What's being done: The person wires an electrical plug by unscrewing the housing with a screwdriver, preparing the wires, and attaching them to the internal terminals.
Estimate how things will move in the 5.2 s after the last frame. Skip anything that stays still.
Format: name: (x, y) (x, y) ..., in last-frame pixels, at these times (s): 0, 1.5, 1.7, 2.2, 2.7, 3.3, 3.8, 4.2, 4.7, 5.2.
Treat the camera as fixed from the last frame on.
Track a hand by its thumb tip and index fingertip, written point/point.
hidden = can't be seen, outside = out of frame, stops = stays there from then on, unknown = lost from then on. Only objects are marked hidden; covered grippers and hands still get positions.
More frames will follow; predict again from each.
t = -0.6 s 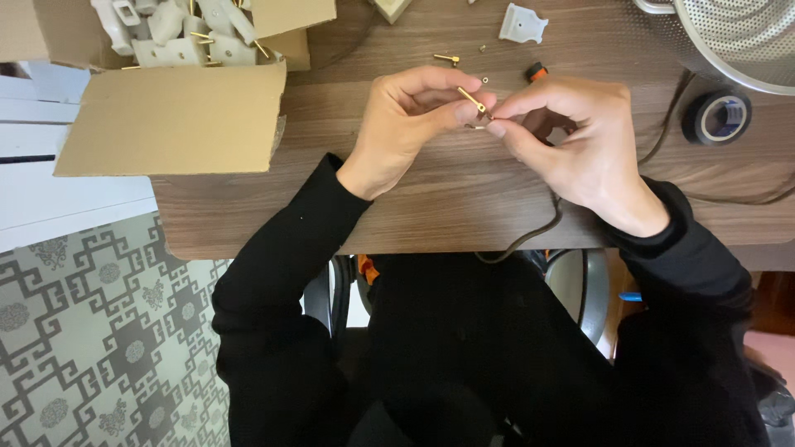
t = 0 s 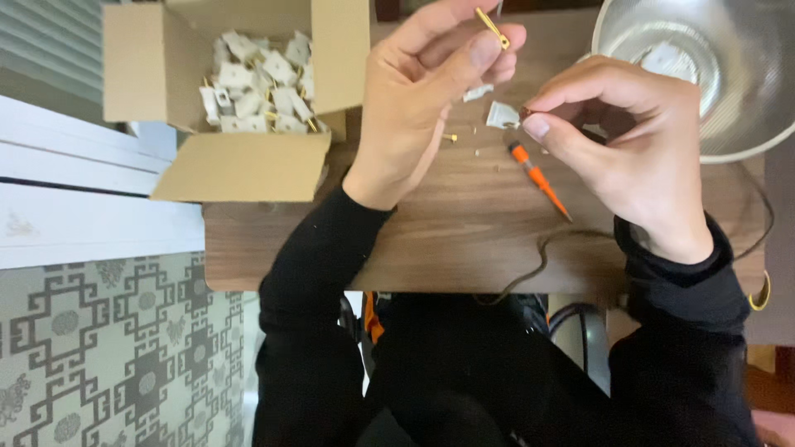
brass plug pin: (493, 29) (516, 60) (515, 62) (515, 65) (515, 70) (520, 74) (513, 57) (511, 49) (506, 51) (512, 55)
brown electrical cord: (543, 242) (546, 231) stops
left hand: (491, 52)/(497, 9) (515, 69)/(522, 41) (516, 72)/(522, 41) (518, 77)/(520, 46) (522, 85)/(524, 51) (525, 89)/(526, 59) (520, 75)/(521, 43) (509, 63)/(518, 49) (510, 68)/(517, 54) (508, 65)/(525, 64)
right hand: (521, 118)/(532, 115) (532, 79)/(539, 91) (530, 81)/(540, 92) (526, 78)/(538, 88) (529, 82)/(539, 95) (533, 85)/(540, 97) (521, 69)/(534, 86) (521, 73)/(525, 76) (520, 71)/(537, 75) (514, 68)/(534, 83)

